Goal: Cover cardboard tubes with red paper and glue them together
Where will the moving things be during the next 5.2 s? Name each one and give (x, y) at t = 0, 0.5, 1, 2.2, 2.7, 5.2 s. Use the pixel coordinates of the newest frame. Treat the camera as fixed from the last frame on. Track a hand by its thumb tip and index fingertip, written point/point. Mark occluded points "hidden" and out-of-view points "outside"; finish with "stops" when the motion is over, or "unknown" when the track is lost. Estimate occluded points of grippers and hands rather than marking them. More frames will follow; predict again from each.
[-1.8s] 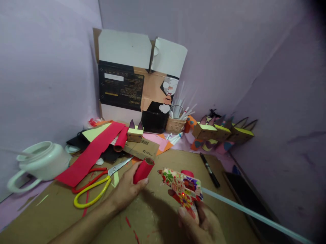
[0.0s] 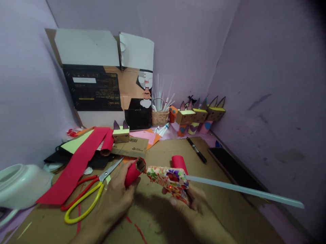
floral-patterned hot glue gun: (170, 180) (170, 180) (170, 180) (170, 181) (175, 149) (160, 145)
right hand: (170, 196)/(164, 179) (170, 197)/(164, 182) (172, 196)/(166, 188) (172, 196)/(167, 191) (173, 160)/(173, 158) unknown

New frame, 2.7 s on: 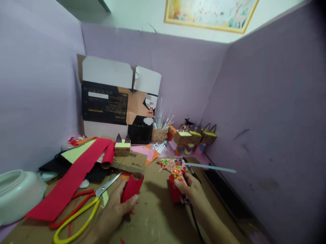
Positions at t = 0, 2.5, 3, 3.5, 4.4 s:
floral-patterned hot glue gun: (174, 167) (159, 162) stops
red paper-covered cardboard tube: (132, 188) hidden hidden (149, 203) (150, 202)

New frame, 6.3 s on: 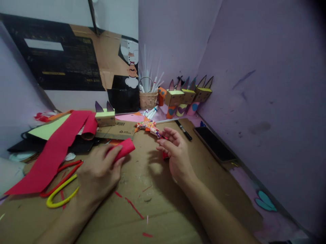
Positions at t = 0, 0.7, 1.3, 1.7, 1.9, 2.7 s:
red paper-covered cardboard tube: (122, 150) (136, 165) (131, 157) (132, 159) (134, 159) (144, 148)
left hand: (123, 158)/(122, 149) (134, 163)/(141, 154) (139, 166)/(140, 149) (133, 166)/(138, 149) (134, 166)/(139, 149) (125, 155)/(126, 153)
right hand: (161, 141)/(164, 130) (142, 155)/(141, 143) (133, 167)/(133, 145) (134, 159)/(133, 149) (139, 152)/(135, 148) (151, 140)/(144, 147)

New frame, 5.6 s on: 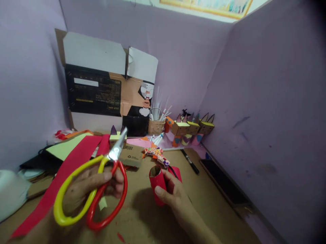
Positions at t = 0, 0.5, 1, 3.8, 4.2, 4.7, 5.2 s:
red paper-covered cardboard tube: (158, 185) (158, 187) (159, 185) (159, 200) (155, 202) (154, 202) (156, 197)
scissors with red and yellow handles: hidden (112, 185) hidden (116, 225) (128, 225) (127, 221) hidden
right hand: (155, 189)/(153, 172) (154, 190)/(153, 172) (151, 192)/(153, 172) (149, 210)/(146, 203) (153, 218)/(141, 200) (154, 218)/(141, 201) (148, 205)/(146, 198)

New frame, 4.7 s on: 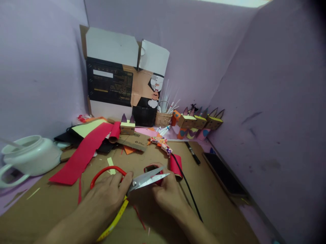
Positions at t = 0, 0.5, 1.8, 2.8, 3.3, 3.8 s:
red paper-covered cardboard tube: (154, 175) (156, 171) (160, 169) (156, 172) (158, 173) (158, 169)
scissors with red and yellow handles: (132, 184) hidden hidden (134, 184) (128, 179) (122, 175)
right hand: (153, 187)/(144, 172) (149, 176)/(148, 171) (151, 178)/(156, 175) (153, 185)/(151, 179) (148, 180)/(153, 177) (149, 177)/(155, 174)

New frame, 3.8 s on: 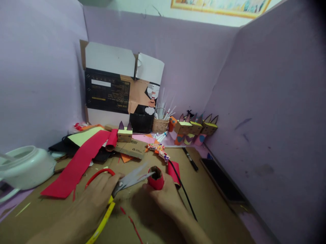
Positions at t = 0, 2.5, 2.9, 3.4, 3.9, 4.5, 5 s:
red paper-covered cardboard tube: (156, 178) (154, 174) (150, 176) (135, 169) (130, 163) (130, 163) (136, 170)
red paper-covered cardboard tube: (174, 173) (174, 173) (174, 173) (174, 173) (174, 173) (172, 173) (162, 169)
scissors with red and yellow handles: (119, 186) (93, 170) stops
left hand: (105, 196)/(124, 180) (97, 164)/(95, 160) (148, 176)/(153, 171) (136, 163)/(136, 156) (131, 157)/(130, 152) (131, 159)/(133, 153) (135, 162)/(136, 154)
right hand: (146, 187)/(153, 184) (145, 181)/(149, 171) (144, 187)/(146, 168) (191, 166)/(191, 171) (191, 211)/(183, 209) (178, 169)/(183, 181) (158, 167)/(159, 167)

